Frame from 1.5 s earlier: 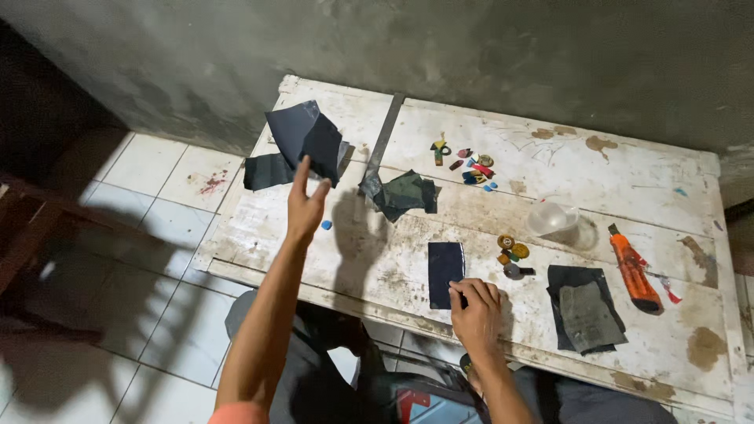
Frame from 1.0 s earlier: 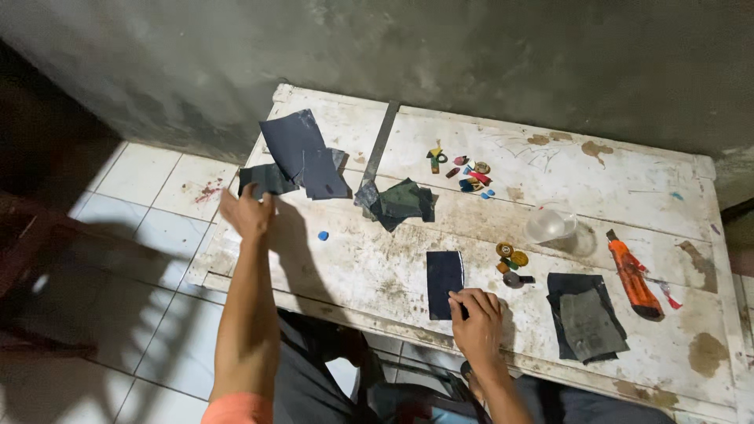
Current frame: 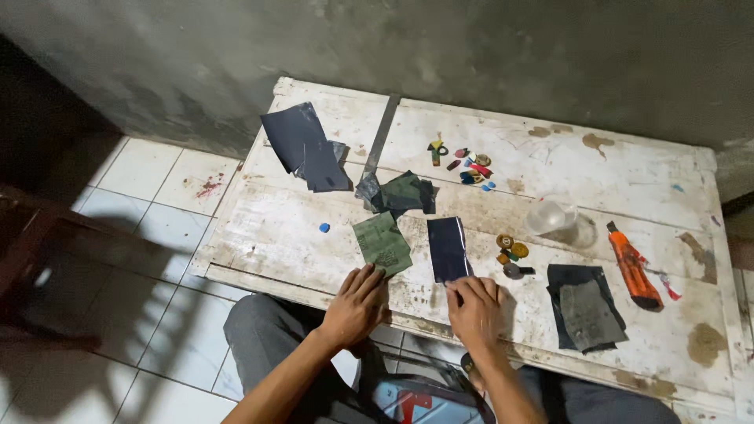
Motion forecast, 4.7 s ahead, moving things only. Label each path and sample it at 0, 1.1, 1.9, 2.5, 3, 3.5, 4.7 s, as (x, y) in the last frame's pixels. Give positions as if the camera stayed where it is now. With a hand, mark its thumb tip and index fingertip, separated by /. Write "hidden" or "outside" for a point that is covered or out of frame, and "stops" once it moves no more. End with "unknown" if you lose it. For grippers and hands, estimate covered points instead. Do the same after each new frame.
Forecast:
curled glossy sandpaper with green back: (382, 243) (278, 178) (267, 187) stops
torn dark sandpaper with green back: (325, 167) (325, 167) (325, 167) (322, 158) (363, 194) (374, 237) (394, 285)
worn gray sandpaper piece: (339, 153) (339, 153) (339, 153) (332, 152) (374, 213) (384, 264) (368, 319)
navy rectangular sandpaper: (448, 249) (451, 232) (456, 266) stops
small dark workpiece: hidden hidden (468, 271) (464, 299) (462, 282) (457, 293) (459, 289)
left hand: (384, 306)/(388, 282) (266, 207)/(256, 201) (309, 175)/(304, 156) (319, 172)/(311, 145) (348, 210)/(349, 220) (351, 246)/(353, 256) (371, 275)/(365, 275)
right hand: (448, 288)/(449, 290) (451, 264)/(449, 261) (461, 264)/(460, 261) (454, 288)/(454, 288) (454, 275)/(454, 275) (450, 286)/(451, 284) (450, 281)/(450, 280)

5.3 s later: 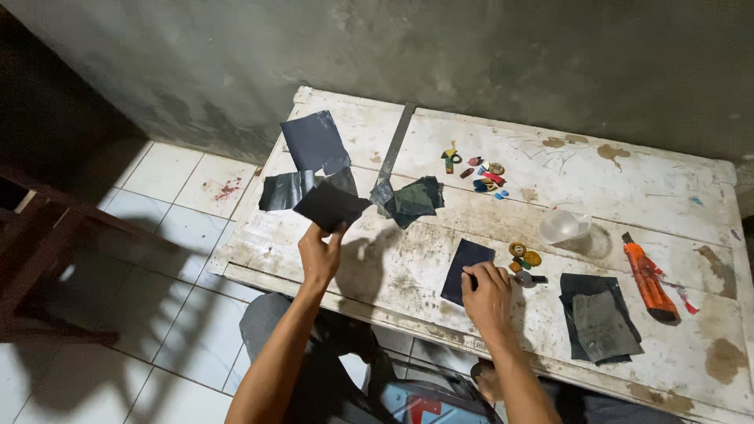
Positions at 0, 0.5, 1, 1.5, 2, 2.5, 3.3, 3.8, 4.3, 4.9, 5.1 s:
torn dark sandpaper with green back: (330, 206) (322, 176) (344, 164) (341, 171) stops
worn gray sandpaper piece: (342, 183) (363, 206) (384, 229) (405, 252) (411, 266) stops
olive-gray sandpaper piece: (604, 326) (604, 326) (604, 326) (604, 326) (604, 326) (604, 326) (608, 320) (610, 328) (651, 317) (683, 356) (687, 357)
left hand: (341, 225)/(336, 228) (329, 194)/(312, 172) (343, 165)/(327, 152) (391, 260)/(391, 243) (446, 295)/(455, 278) (455, 299)/(459, 291) (454, 287)/(458, 284) stops
right hand: (466, 270)/(465, 270) (465, 273)/(465, 274) (465, 274)/(465, 275) (462, 283)/(463, 286) (467, 289)/(466, 288) (552, 311)/(563, 310) (605, 355)/(604, 348) (632, 357)/(626, 348) (684, 362)/(676, 351) (692, 384)/(699, 368) (655, 362)/(683, 353)

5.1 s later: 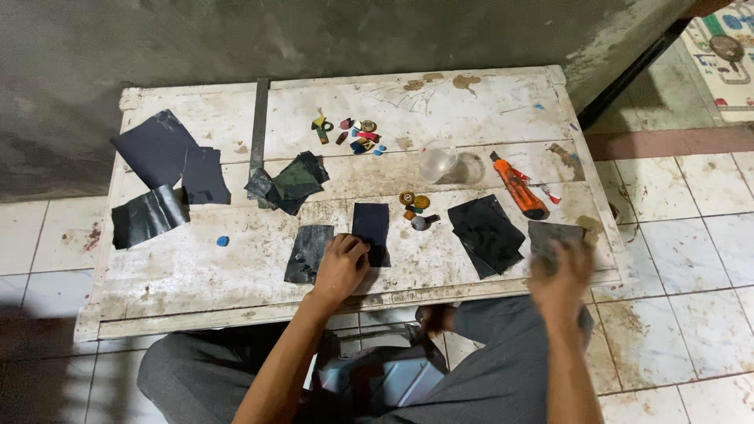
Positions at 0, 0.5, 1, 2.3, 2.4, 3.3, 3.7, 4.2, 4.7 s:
black sandpaper with printed green back: (488, 231) (487, 230) (469, 231) (426, 256) (423, 255) (442, 248) stops
small dark workpiece: hidden hidden hidden hidden hidden (380, 256) (385, 224) (378, 224) (379, 235)
left hand: (363, 256)/(368, 252) (366, 255)/(369, 250) (365, 253)/(366, 251) (369, 254)/(369, 250) (365, 256)/(369, 253) (399, 305)/(371, 266) (401, 308)/(374, 265) (398, 307)/(373, 264) (397, 304)/(371, 263)
right hand: (535, 256)/(551, 241) (491, 254)/(492, 252) (509, 258)/(508, 254) (465, 265)/(451, 256) (434, 261)/(424, 250) (374, 255)/(370, 254) (374, 220)/(374, 221) (367, 220)/(367, 219) (366, 229)/(369, 232)

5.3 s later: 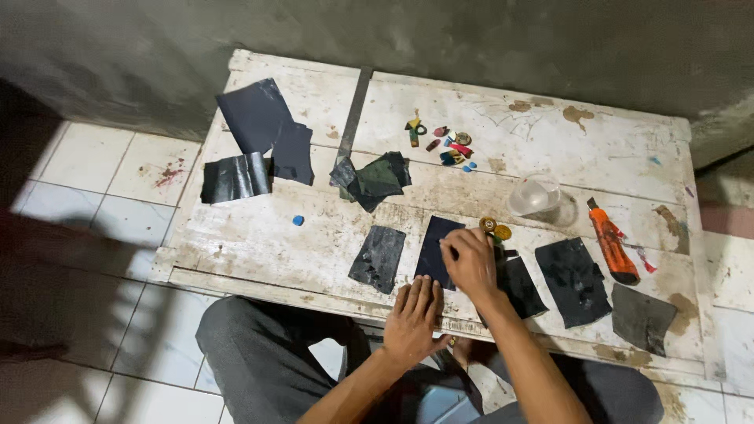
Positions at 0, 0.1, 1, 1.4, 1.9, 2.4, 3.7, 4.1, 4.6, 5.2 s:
worn gray sandpaper piece: (378, 258) (378, 258) (377, 258) (343, 206) (286, 144) stops
navy rectangular sandpaper: (439, 251) (439, 250) (440, 250) (441, 233) (444, 226) (434, 224) (431, 261) stops
small dark workpiece: (454, 252) (452, 252) (451, 268) (450, 271) (451, 265) (452, 237) (445, 252) (446, 287) (450, 298) (448, 296)
left hand: (456, 334)/(438, 283) (455, 334)/(438, 284) (366, 274)/(342, 243) (338, 215)/(312, 208) (347, 196)/(329, 178) (457, 306)/(440, 262) (447, 331)/(436, 291) (444, 328)/(435, 289) stops
right hand: (442, 243)/(444, 245) (442, 243)/(442, 244) (441, 260)/(441, 261) (441, 265)/(443, 265) (439, 254)/(443, 259) (444, 233)/(445, 230) (435, 243)/(439, 247) (437, 276)/(440, 280) (438, 289)/(442, 291) (440, 287)/(443, 287)

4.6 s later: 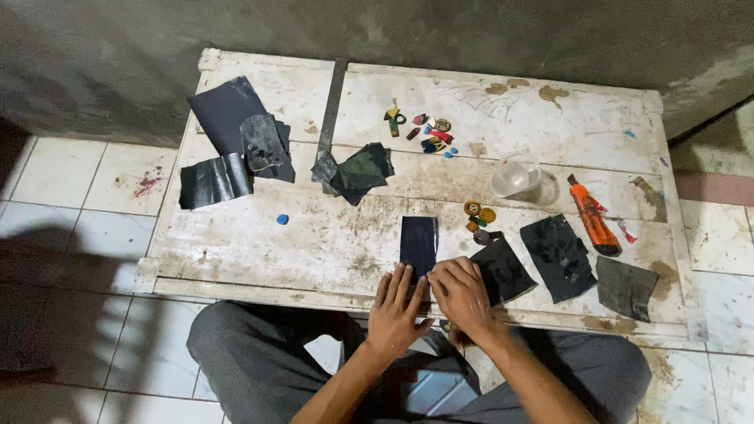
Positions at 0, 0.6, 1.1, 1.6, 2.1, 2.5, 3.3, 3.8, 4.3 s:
small dark workpiece: (439, 285) (437, 283) (433, 269) (443, 211) hidden hidden (441, 264) (432, 272) (440, 282)
right hand: (428, 277)/(432, 279) (429, 275)/(433, 274) (426, 263)/(430, 266) (443, 217)/(440, 204) (515, 186)/(517, 181) (506, 172)/(501, 170) (430, 260)/(428, 250) (424, 269)/(425, 267) (429, 279)/(428, 275)

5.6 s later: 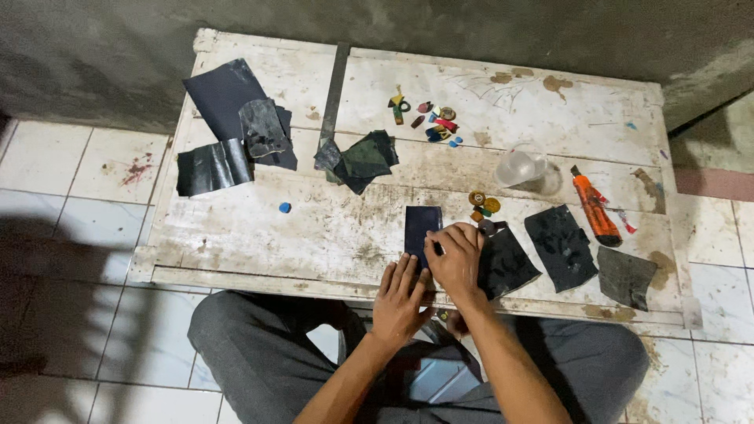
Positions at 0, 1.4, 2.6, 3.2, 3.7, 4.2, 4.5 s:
small dark workpiece: (436, 247) (439, 265) (432, 235) (430, 227) (428, 232) stops
right hand: (428, 235)/(431, 242) (435, 259)/(431, 254) (427, 228)/(428, 227) (430, 228)/(423, 223) (429, 240)/(423, 232) stops

